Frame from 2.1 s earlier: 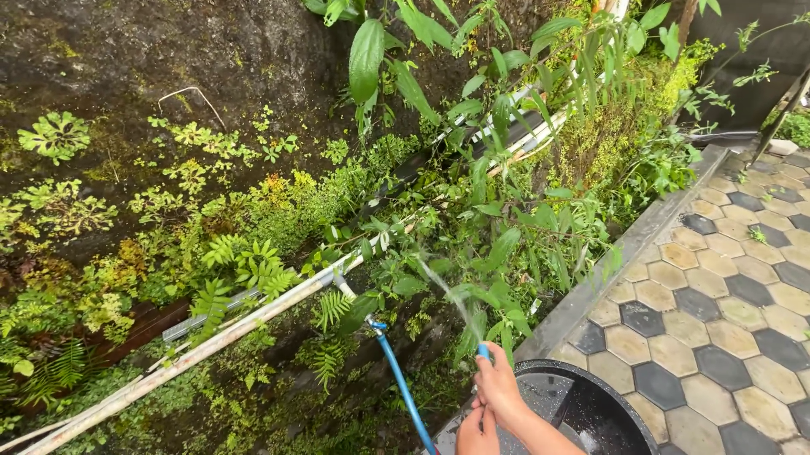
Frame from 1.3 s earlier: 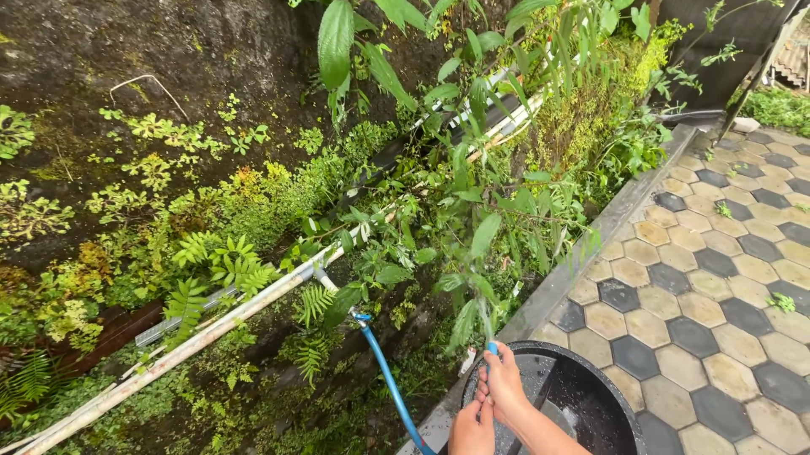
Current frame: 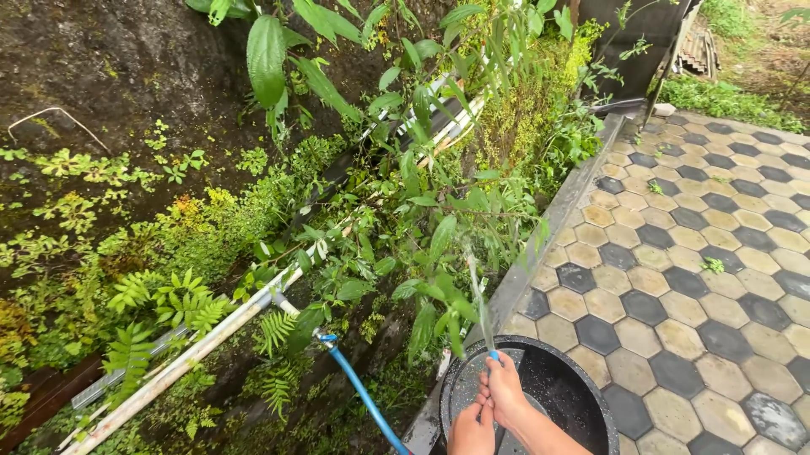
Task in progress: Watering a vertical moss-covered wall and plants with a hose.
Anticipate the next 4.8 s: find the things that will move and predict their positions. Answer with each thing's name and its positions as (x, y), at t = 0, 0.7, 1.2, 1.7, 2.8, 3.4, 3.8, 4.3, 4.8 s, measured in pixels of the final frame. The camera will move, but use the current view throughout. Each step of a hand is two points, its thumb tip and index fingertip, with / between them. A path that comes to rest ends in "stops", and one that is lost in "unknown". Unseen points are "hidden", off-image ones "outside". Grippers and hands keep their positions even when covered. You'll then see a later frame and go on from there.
blue garden hose: (375, 412) (376, 410) (386, 407) (389, 405) (384, 398) (385, 397) (381, 398) stops
left hand: (490, 400)/(486, 402) (489, 404)/(481, 400) (495, 386)/(491, 378) (490, 382)/(486, 371) (493, 368)/(487, 357) (493, 365)/(490, 353) (488, 376)/(485, 366) (477, 374)/(469, 358) (478, 378)/(470, 360)
right hand: (487, 359)/(487, 355) (491, 357)/(492, 353) (504, 332)/(507, 323) (489, 330)/(492, 315) (498, 318)/(503, 302) (494, 314)/(499, 299) (480, 326)/(484, 310) (463, 326)/(467, 306) (463, 329)/(466, 308)

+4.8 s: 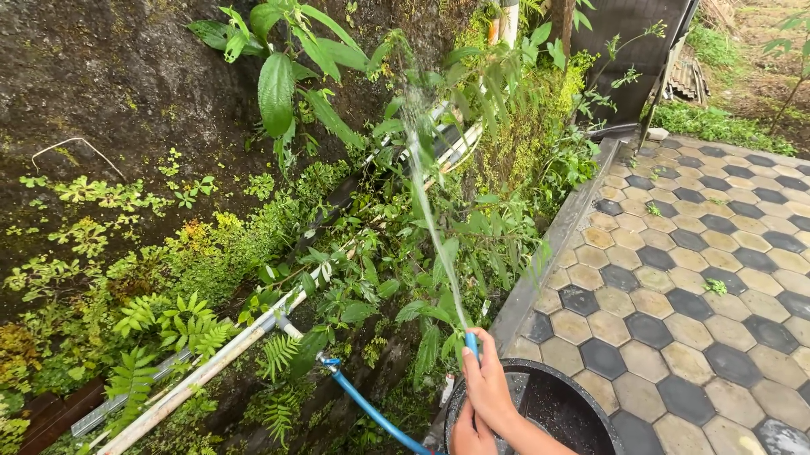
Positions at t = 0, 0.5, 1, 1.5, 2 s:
left hand: (481, 403)/(473, 385) (477, 408)/(472, 388) (466, 420)/(462, 403) (458, 418)/(452, 404) (452, 414)/(450, 399)
right hand: (465, 352)/(468, 331) (452, 358)/(452, 336) (427, 380)/(425, 358) (430, 370)/(430, 351) (413, 373)/(410, 353)

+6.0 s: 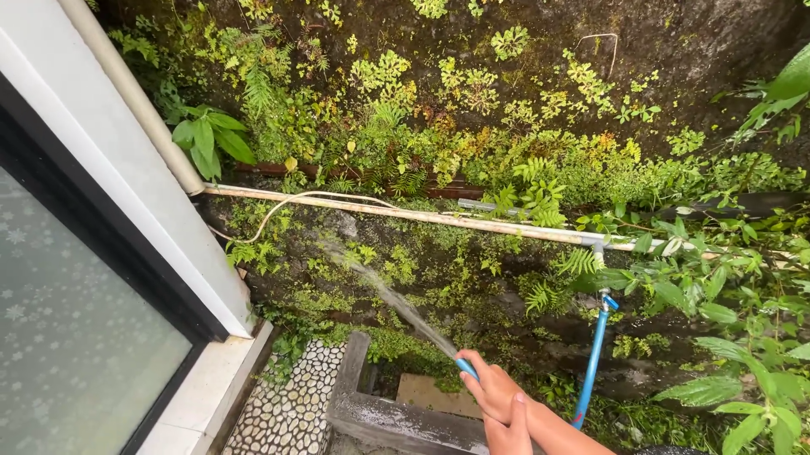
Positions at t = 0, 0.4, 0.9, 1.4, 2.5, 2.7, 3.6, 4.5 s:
blue garden hose: (587, 385) (585, 376) (584, 375) (588, 383) (602, 398) (601, 401) (586, 402) (602, 415)
left hand: (518, 396)/(467, 379) (514, 393)/(460, 373) (512, 392)/(458, 376) (512, 394)/(462, 381) (514, 407)/(505, 412) (519, 407)/(497, 409) (554, 428)/(514, 384) (561, 434)/(518, 405)
right hand: (465, 452)/(463, 434) (457, 372)/(456, 355) (452, 374)/(450, 359) (460, 384)/(460, 369) (481, 403)/(484, 392) (482, 401)/(484, 388) (518, 375)/(523, 360) (517, 400)/(520, 387)

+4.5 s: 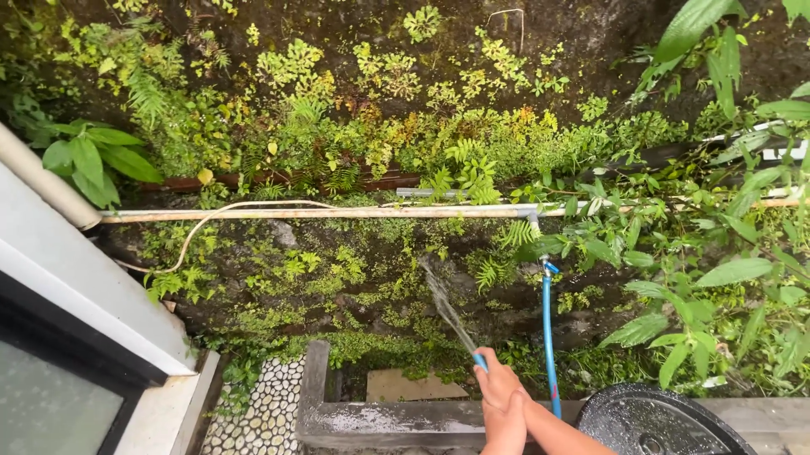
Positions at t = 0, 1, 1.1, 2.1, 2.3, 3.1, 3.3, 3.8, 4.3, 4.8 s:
blue garden hose: (551, 364) (547, 360) (549, 359) (543, 332) (544, 351) (554, 378) (542, 336) (529, 373) (536, 371) (552, 370)
left hand: (518, 391)/(477, 372) (508, 386)/(457, 375) (507, 387)/(457, 379) (550, 409)/(513, 370) (543, 406)/(505, 374) (534, 408)/(501, 387) (546, 410)/(512, 382) (574, 424)/(548, 397) (582, 426)/(554, 399) (602, 428)/(574, 390)
right hand: (476, 367)/(477, 355) (452, 377)/(449, 363) (453, 374)/(450, 359) (524, 360)/(530, 347) (511, 363)/(516, 349) (496, 377)/(499, 362) (523, 361)/(531, 347) (560, 377)/(567, 374) (565, 377)/(571, 371) (594, 368)/(602, 357)

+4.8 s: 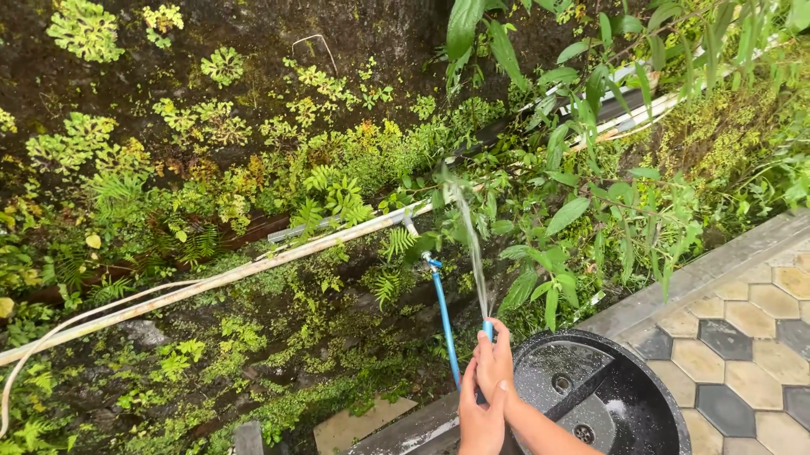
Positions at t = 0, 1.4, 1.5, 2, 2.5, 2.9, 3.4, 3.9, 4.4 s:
blue garden hose: (451, 351) (455, 347) (456, 343) (455, 359) (460, 368) (469, 366) (469, 360) (471, 369) (470, 370)
left hand: (503, 383)/(474, 359) (503, 388)/(470, 364) (501, 387)/(469, 365) (518, 389)/(492, 364) (543, 397)/(525, 368) (546, 396)/(524, 366) (547, 396)/(524, 362) (555, 401)/(535, 364) (568, 410)/(550, 373)
right hand: (481, 334)/(486, 321) (473, 344)/(476, 328) (471, 343)/(473, 327) (496, 345)/(502, 332) (538, 352)/(546, 344) (534, 344)/(541, 333) (537, 340)/(545, 328) (551, 345)/(558, 334) (567, 354)/(577, 344)

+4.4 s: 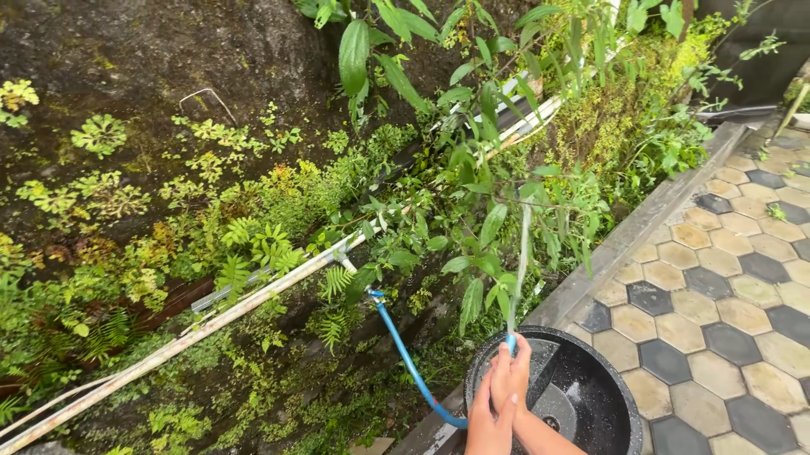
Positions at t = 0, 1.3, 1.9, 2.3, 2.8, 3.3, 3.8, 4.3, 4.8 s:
blue garden hose: (421, 387) (427, 391) (426, 386) (425, 385) (426, 386) (422, 389) (425, 380) (430, 374) (430, 367)
left hand: (515, 397)/(493, 367) (541, 394)/(521, 363) (532, 393)/(509, 366) (537, 394)/(514, 366) (548, 393)/(528, 364) (544, 398)/(522, 371) (550, 393)/(529, 362) (552, 386)/(533, 350) (549, 380)/(528, 343)
right hand: (504, 345)/(510, 333) (534, 347)/(540, 340) (518, 348)/(523, 340) (526, 350)/(531, 344) (539, 351)/(545, 346) (532, 359)/(538, 357) (543, 351)/(552, 345) (546, 338)/(555, 330) (541, 327)/(548, 317)

